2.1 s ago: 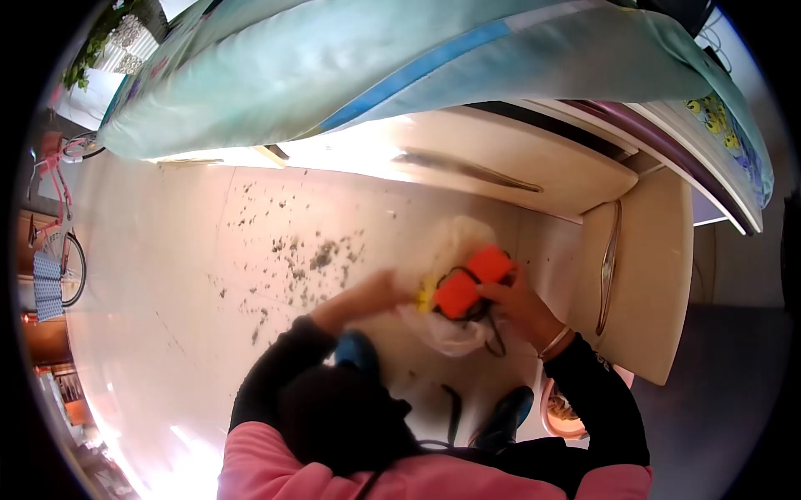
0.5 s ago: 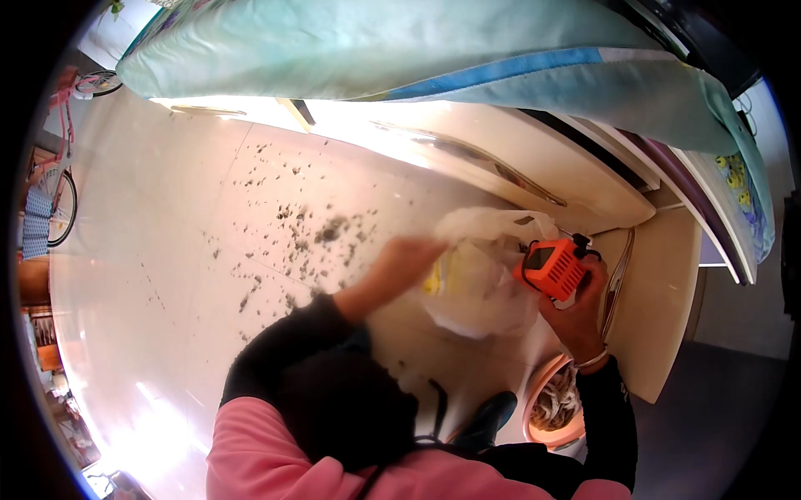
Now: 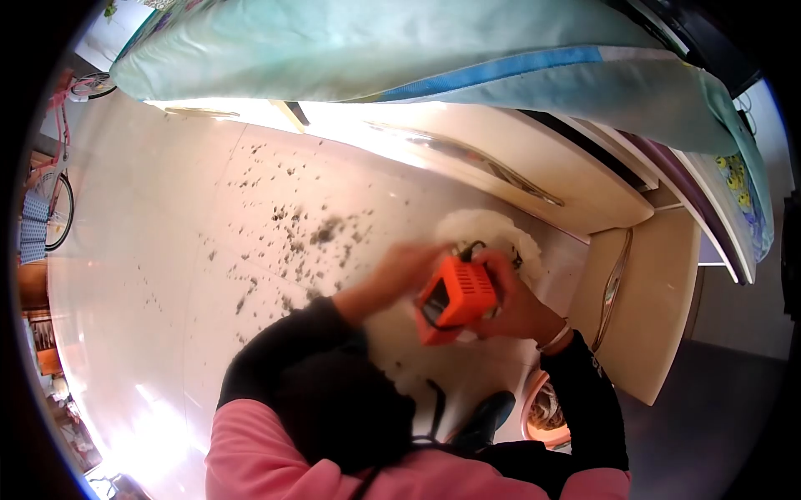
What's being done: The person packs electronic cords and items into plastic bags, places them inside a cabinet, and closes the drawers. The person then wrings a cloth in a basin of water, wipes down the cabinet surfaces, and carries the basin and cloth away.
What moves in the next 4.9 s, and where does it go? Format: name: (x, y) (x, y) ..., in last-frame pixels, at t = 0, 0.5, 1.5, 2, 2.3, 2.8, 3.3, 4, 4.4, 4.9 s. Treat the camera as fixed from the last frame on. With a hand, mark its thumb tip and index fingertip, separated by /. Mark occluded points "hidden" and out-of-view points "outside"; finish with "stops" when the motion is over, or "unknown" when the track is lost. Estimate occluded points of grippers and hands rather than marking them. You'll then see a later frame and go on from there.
orange electric device with black cord: (456, 297) (478, 271) (430, 268) (402, 237) (395, 214) hidden hidden hidden (376, 224) hidden
white plastic bag: (488, 250) (488, 250) (476, 271) (443, 260) (419, 251) (419, 241) (399, 235) (408, 236) (415, 246) (424, 252)
left hand: (440, 253)/(453, 246) (429, 243)/(443, 240) (407, 228)/(416, 223) (382, 171)/(389, 167) (392, 186)/(391, 151) (414, 255)/(409, 219) (387, 214)/(395, 191) (381, 193)/(389, 171) (436, 271)/(451, 236) (432, 255)/(440, 224)
right hand: (471, 328)/(474, 258) (484, 275)/(498, 237) (482, 356)/(484, 347) (409, 376)/(399, 349) (384, 361)/(371, 327) (396, 347)/(387, 330) (429, 300)/(446, 280) (462, 290)/(468, 287) (465, 290)/(476, 284) (676, 351)/(692, 332)

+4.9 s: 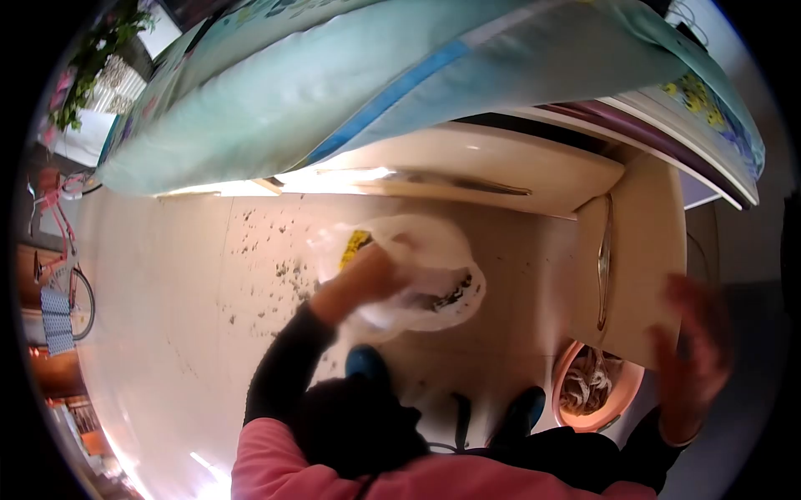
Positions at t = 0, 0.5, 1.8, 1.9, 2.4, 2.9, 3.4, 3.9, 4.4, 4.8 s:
white plastic bag: (413, 275) (390, 265) stops
bunch of small metal nails: hidden (705, 224) (623, 183) (620, 185) (623, 191) (625, 198) (628, 205) (640, 209) (633, 208) (633, 271)
left hand: (409, 278)/(410, 248) (564, 359)/(604, 301) (595, 327)/(598, 297) (590, 327)/(594, 298) (581, 322)/(585, 296) (577, 330)/(579, 303) (570, 342)/(582, 315) (572, 345)/(581, 318) (531, 364)/(529, 341) (539, 382)/(532, 375)
right hand: (656, 320)/(669, 295) (659, 359)/(660, 340) (638, 190)/(637, 190) (636, 190)/(634, 192) (633, 171)/(629, 169) (628, 184)/(628, 185) (634, 217)/(634, 214) (649, 218)/(648, 218) (640, 215)/(640, 220) (634, 277)/(628, 281)

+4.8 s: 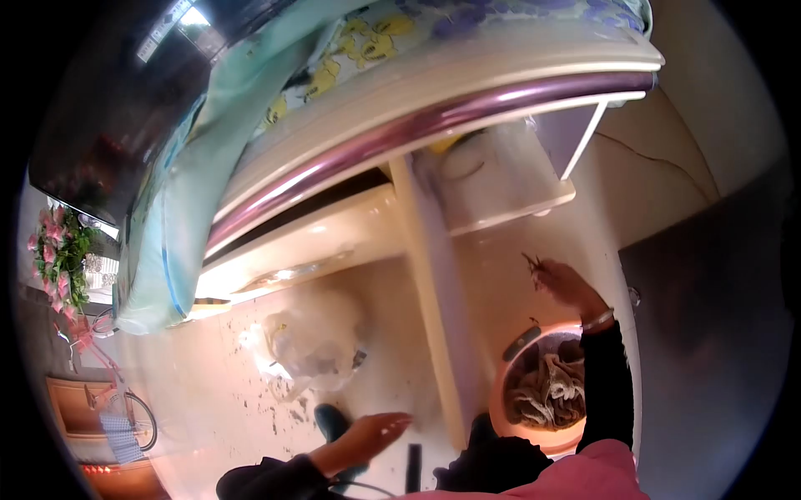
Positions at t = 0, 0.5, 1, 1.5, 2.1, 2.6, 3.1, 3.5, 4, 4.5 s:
yellow power strip with black cord: (444, 142) (444, 142) (444, 142) (444, 142) (458, 150) (468, 156) (481, 159) (498, 176) (637, 313) hidden
clear plastic bag with green print: (516, 130) (516, 130) (516, 130) (516, 130) (528, 138) (537, 144) (524, 225) (519, 260) (566, 394) outside
left hand: (406, 428)/(409, 419) (493, 396)/(496, 382) (473, 386)/(486, 373) (452, 402)/(463, 398) (412, 387)/(421, 390) (414, 386)/(423, 389) (413, 390)/(421, 389) (379, 404)/(389, 406) (338, 381)/(351, 381) (303, 366)/(314, 365)
right hand: (535, 274)/(535, 279) (487, 414)/(487, 407) (489, 395)/(482, 396) (503, 178)/(517, 156) (466, 117)/(465, 114) (482, 128)/(480, 113) (493, 186)/(509, 151) (503, 215)/(522, 195) (609, 369)/(600, 355) outside/(567, 485)

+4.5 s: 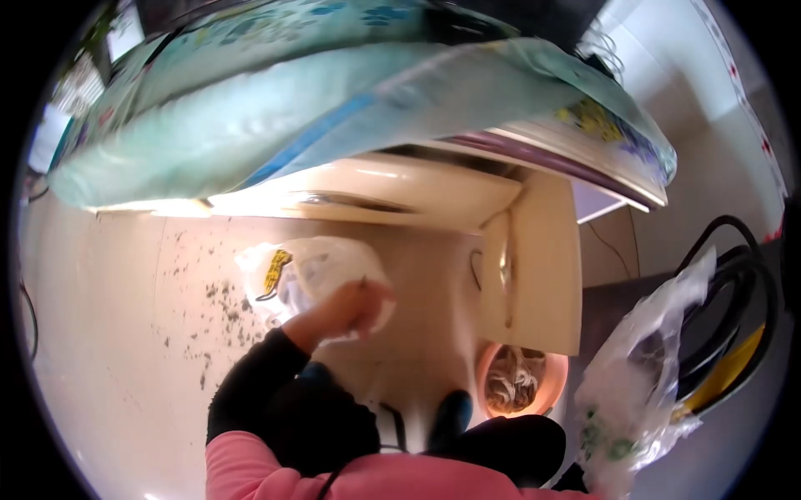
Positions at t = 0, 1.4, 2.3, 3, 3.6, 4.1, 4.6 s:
yellow power strip with black cord: (723, 369) (467, 266) (402, 235) (427, 275) (418, 309) (418, 309) (384, 297)
clear plastic bag with green print: (636, 381) (408, 338) (386, 343) (400, 354) (334, 324) (190, 264) (213, 276)
left hand: (382, 302)/(390, 304) (300, 286)/(298, 280) (294, 301)/(310, 253) (364, 351)/(377, 330) (260, 304)/(275, 288) (136, 299)/(141, 284) (176, 297)/(183, 284)
right hand: (638, 394)/(627, 367) (469, 339)/(460, 325) (419, 303)/(407, 301) (423, 311)/(426, 302) (433, 305)/(432, 282) (457, 288)/(480, 279) (385, 322)/(424, 271)

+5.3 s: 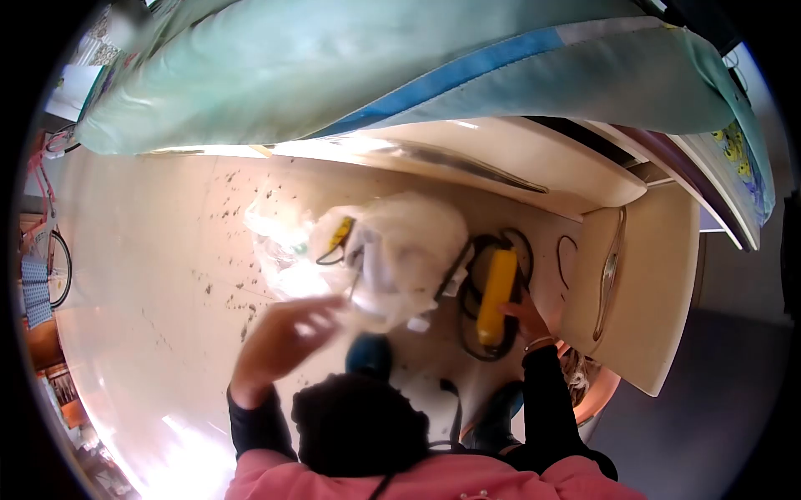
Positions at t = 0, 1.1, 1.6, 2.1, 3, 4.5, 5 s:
yellow power strip with black cord: (497, 296) (479, 304) (488, 324) (545, 330) (524, 361) (393, 430) (228, 417)
clear plastic bag with green print: (283, 250) (283, 250) (283, 250) (283, 250) (283, 250) (246, 289) (205, 293)
left hand: (339, 326)/(342, 301) (462, 313)/(464, 287) (479, 337)/(484, 317) (510, 299)/(508, 282) (509, 318)/(513, 326) (229, 283)/(227, 281) (194, 283)/(192, 286)
right hand: (502, 306)/(502, 277) (472, 318)/(481, 288) (490, 333)/(489, 294) (587, 329)/(542, 279) (577, 366)/(526, 293) (550, 369)/(450, 319) (348, 406)/(309, 315)

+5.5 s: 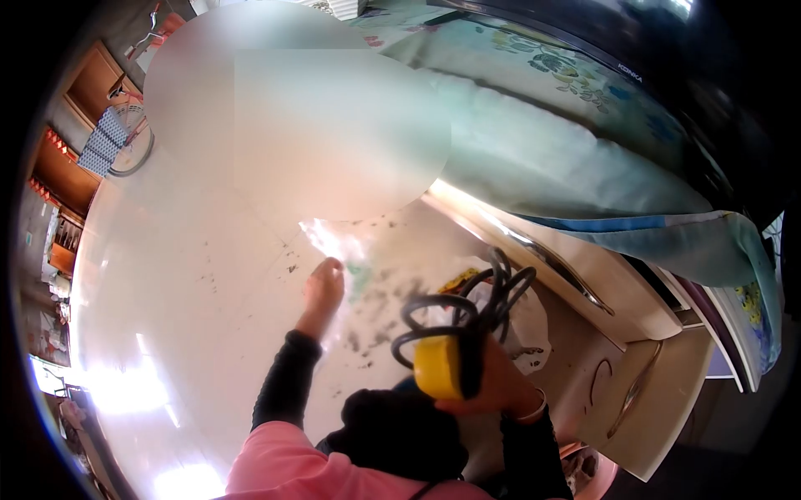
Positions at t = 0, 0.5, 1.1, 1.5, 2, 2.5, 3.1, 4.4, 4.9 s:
yellow power strip with black cord: (442, 365) (435, 360) (511, 363) (538, 356) (486, 340) (476, 340) (510, 301) (435, 304) (391, 330)
clear plastic bag with green print: (343, 275) (360, 291) (373, 275) (420, 282) (442, 277) (470, 281) (489, 262) (389, 285) (360, 334)
left hand: (339, 273)/(337, 268) (355, 274)/(349, 271) (353, 243)/(351, 245) (425, 228)/(441, 225) (472, 233)/(490, 233) (475, 273)/(502, 274) (400, 325)/(407, 309) (395, 351)/(389, 347) (346, 297)/(343, 305)
right hand: (438, 405)/(449, 323) (436, 395)/(451, 328) (501, 401)/(483, 317) (563, 388)/(510, 329) (508, 354)/(452, 318) (498, 358)/(448, 318) (520, 334)/(493, 293) (412, 311)/(442, 284) (395, 338)/(400, 317)

